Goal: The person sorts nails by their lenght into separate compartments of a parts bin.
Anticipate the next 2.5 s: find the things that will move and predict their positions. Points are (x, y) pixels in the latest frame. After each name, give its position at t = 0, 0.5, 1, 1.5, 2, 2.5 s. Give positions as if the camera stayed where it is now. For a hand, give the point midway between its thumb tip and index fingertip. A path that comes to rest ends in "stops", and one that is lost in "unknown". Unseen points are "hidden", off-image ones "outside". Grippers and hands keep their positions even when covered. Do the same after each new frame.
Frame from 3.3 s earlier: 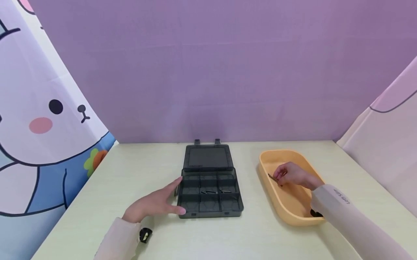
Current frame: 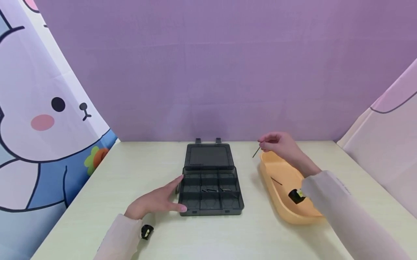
thin dark metal nail: (257, 151) (237, 158) (225, 163) (212, 174) (206, 177) (209, 190)
right hand: (258, 144) (238, 151) (226, 157) (214, 168) (209, 173) (215, 169)

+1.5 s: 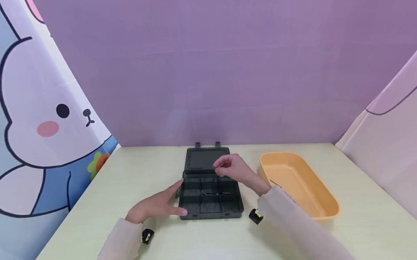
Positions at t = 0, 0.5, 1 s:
thin dark metal nail: (211, 176) (205, 179) (209, 192)

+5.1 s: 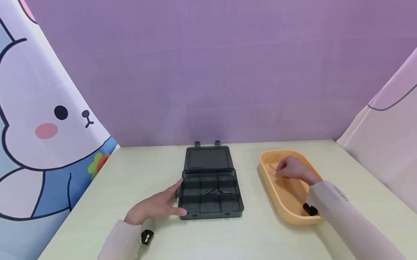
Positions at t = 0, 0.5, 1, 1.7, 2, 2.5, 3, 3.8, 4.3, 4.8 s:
thin dark metal nail: (273, 168) (276, 162) (270, 158) (254, 158) (245, 158) (234, 159) (219, 171) (210, 183) (210, 190) (210, 190)
right hand: (277, 174) (280, 167) (275, 164) (259, 163) (250, 163) (238, 164) (223, 175) (214, 185) (215, 181) (235, 170)

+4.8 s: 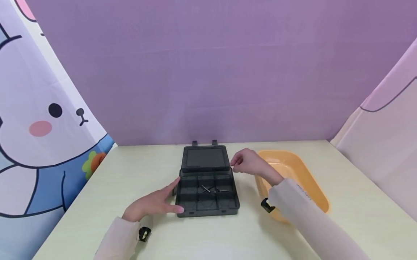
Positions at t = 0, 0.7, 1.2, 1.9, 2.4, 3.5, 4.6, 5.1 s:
thin dark metal nail: hidden hidden hidden hidden (266, 180) (264, 179) (250, 159) (231, 162)
right hand: (231, 170) (263, 166) (265, 169) (263, 177) (266, 179) (266, 183) (252, 164) (235, 166)

